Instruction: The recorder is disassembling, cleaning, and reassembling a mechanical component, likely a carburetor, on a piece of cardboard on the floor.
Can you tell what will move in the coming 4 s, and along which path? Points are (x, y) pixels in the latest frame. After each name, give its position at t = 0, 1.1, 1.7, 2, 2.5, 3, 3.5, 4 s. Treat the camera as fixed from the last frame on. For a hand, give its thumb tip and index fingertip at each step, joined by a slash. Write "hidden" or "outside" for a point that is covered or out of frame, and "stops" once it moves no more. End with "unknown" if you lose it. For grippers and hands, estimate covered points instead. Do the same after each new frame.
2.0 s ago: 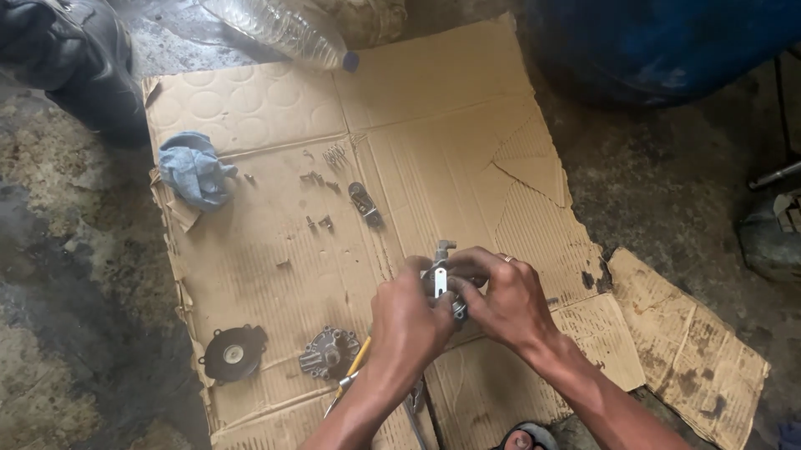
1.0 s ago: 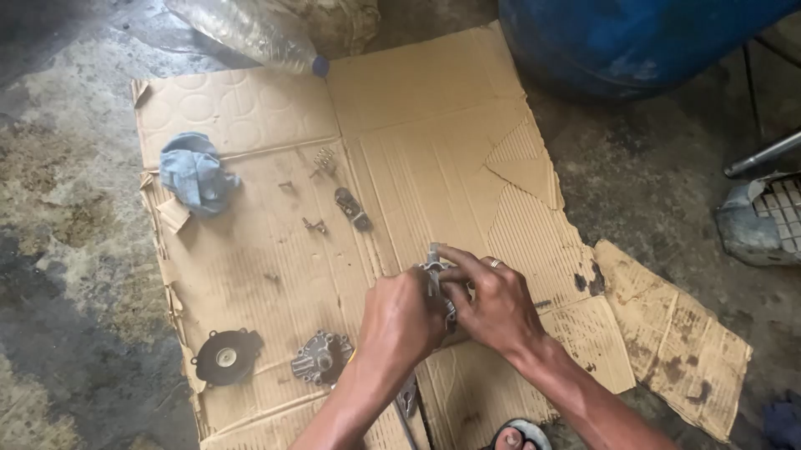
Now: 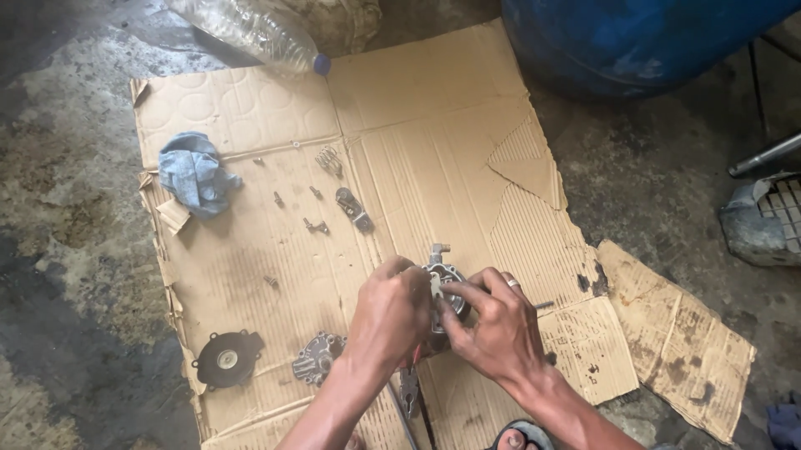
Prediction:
left hand: (425, 289)/(425, 284) (428, 290)/(433, 274) (430, 289)/(427, 280) (435, 288)/(431, 281) (438, 289)/(433, 269) (441, 301)/(438, 269) (448, 298)/(438, 277) (448, 302)/(432, 280)
right hand: (447, 309)/(448, 286) (448, 288)/(447, 279) (454, 295)/(449, 281) (455, 294)/(448, 279) (453, 288)/(450, 275) (456, 284)/(454, 273) (465, 300)/(462, 284) (456, 327)/(474, 341)

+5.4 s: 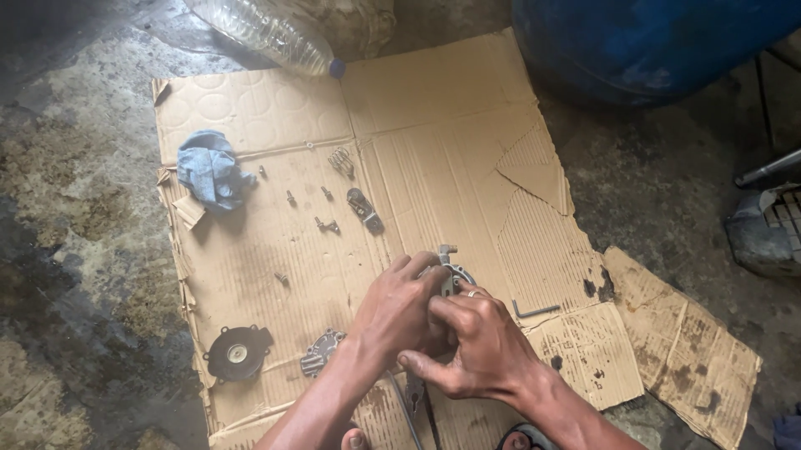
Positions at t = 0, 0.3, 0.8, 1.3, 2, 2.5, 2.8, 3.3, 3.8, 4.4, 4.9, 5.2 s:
round metal carburetor housing: (453, 283) (453, 282) (455, 281) (454, 280) (448, 291) (449, 301) (478, 314) (459, 300) (452, 304) (455, 305) (461, 304) (462, 306)
small forked metal lever: (447, 286) (448, 286) (450, 285) (449, 283) (448, 281) (450, 293) (481, 308) (462, 291) (453, 295) (456, 297) (461, 297) (464, 297)
left hand: (435, 326)/(443, 274) (435, 326)/(444, 274) (429, 334)/(443, 277) (443, 323)/(443, 273) (448, 307)/(432, 255) (435, 293)/(429, 277) (468, 308)/(460, 294) (441, 307)/(441, 286) (453, 332)/(435, 295) (472, 337)/(436, 294) (477, 337)/(443, 291) (478, 342)/(445, 294)
right hand: (410, 360)/(443, 341) (416, 363)/(445, 338) (416, 362)/(451, 353) (438, 352)/(455, 338) (476, 334)/(492, 321) (468, 314)/(470, 290) (500, 325)/(495, 303) (482, 308)/(481, 291) (474, 316)/(475, 298) (479, 317)/(476, 298) stops

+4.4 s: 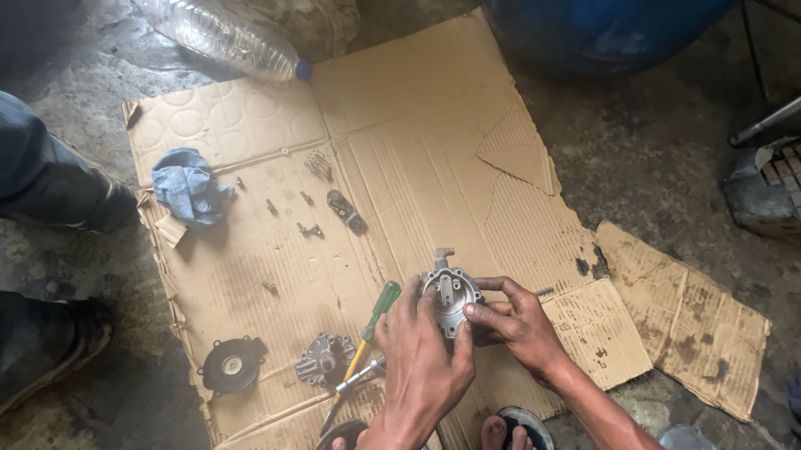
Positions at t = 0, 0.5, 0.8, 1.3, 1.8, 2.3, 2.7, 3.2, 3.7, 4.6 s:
round metal carburetor housing: (449, 296) (454, 295) (456, 297) (461, 301) (457, 301) (457, 300) (466, 304) (454, 294) (461, 289) (463, 303)
left hand: (465, 328)/(426, 287) (469, 327)/(432, 284) (470, 332)/(434, 286) (475, 348)/(434, 280) (455, 343)/(436, 278) (466, 341)/(434, 279) (473, 342)/(437, 276) (464, 340)/(431, 270) (463, 335)/(433, 269) (466, 337)/(439, 275)
right hand: (471, 307)/(470, 287) (473, 307)/(471, 286) (474, 308)/(475, 288) (472, 359)/(490, 337) (473, 359)/(481, 332) (470, 355)/(486, 334) (495, 318)/(514, 319) (472, 244)/(478, 229) (330, 191)/(319, 173) (319, 235)/(329, 225)

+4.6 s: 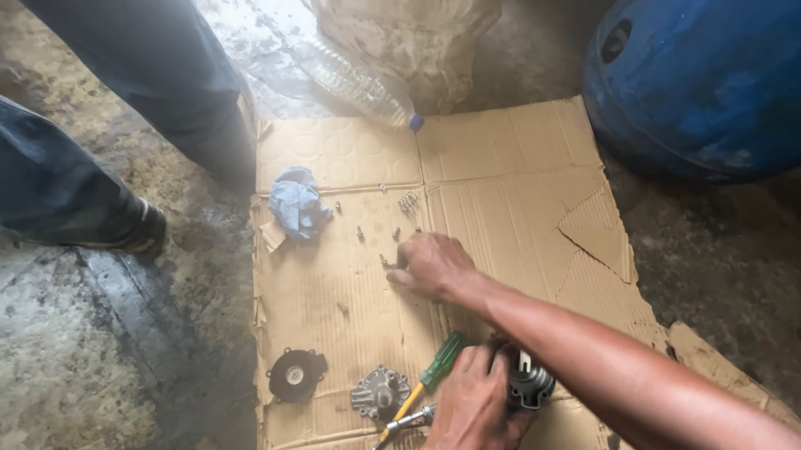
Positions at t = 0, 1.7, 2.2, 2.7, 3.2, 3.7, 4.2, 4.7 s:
round metal carburetor housing: (528, 379) hidden hidden hidden (529, 363) (530, 357) (535, 357) (525, 355)
blue rag: (298, 202) (298, 202) (296, 190) (488, 225) (627, 338) stops
right hand: (397, 277)/(405, 268) (380, 179)/(377, 177) (306, 183)/(335, 196) (502, 218)/(509, 208) (539, 269)/(548, 262) (425, 232)/(412, 230) (450, 246)/(444, 240) (494, 238)/(500, 234)

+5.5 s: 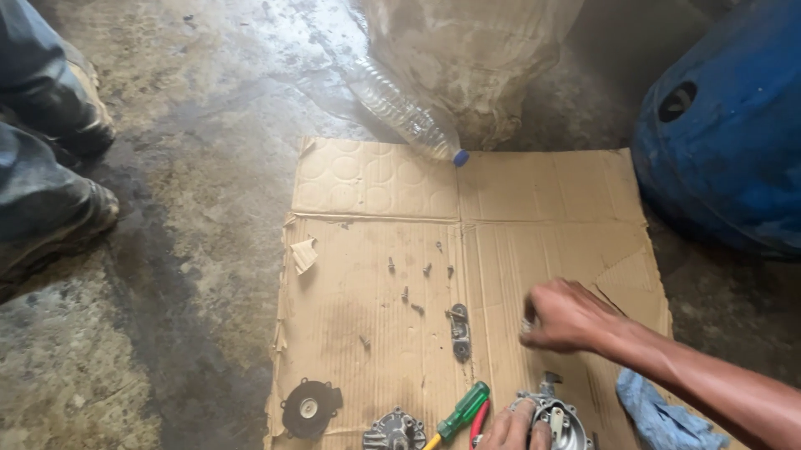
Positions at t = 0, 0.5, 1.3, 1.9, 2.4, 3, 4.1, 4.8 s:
round metal carburetor housing: (556, 425) (557, 419) outside outside outside outside stops
small forked metal lever: (556, 421) (558, 420) (566, 435) (582, 443) (580, 438) stops
metal coil spring: (528, 328) (586, 372) (608, 394) (606, 412) stops
left hand: (541, 433)/(536, 422) (538, 430)/(532, 418) outside/(542, 415) outside/(559, 437) outside outside outside outside
right hand: (522, 336)/(529, 314) (451, 248)/(445, 237) (601, 387)/(599, 378) (644, 437)/(620, 421) outside/(614, 431) outside outside/(585, 445) outside

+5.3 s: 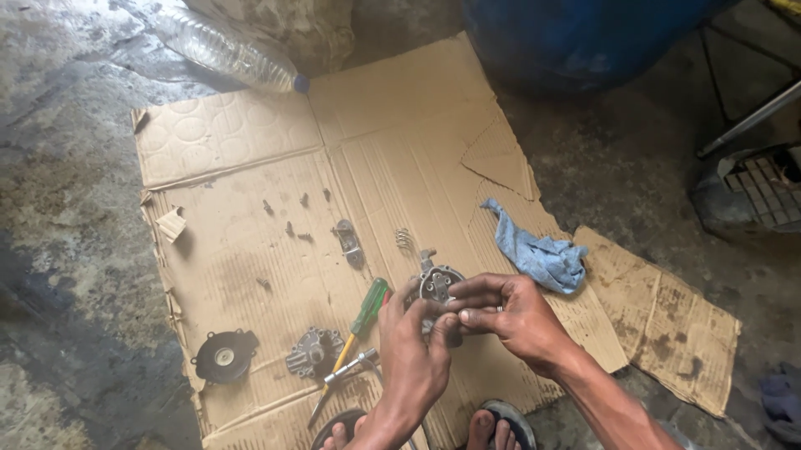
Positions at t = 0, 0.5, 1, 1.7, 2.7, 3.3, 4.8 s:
round metal carburetor housing: (438, 296) (436, 294) (440, 295) (444, 297) (450, 304) (457, 273) (460, 262)
small forked metal lever: (438, 286) (435, 284) hidden hidden (447, 293) (453, 262) (454, 252)
left hand: (450, 318)/(443, 312) (447, 309)/(438, 304) (455, 318)/(437, 282) (456, 336)/(433, 261) (466, 339)/(438, 262) (466, 308)/(444, 236) (465, 304)/(443, 229)
right hand: (462, 319)/(451, 297) (459, 317)/(448, 296) (454, 288)/(447, 271) (459, 284)/(452, 267) (459, 287)/(456, 274) (464, 254)/(458, 243) (473, 250)/(469, 237)

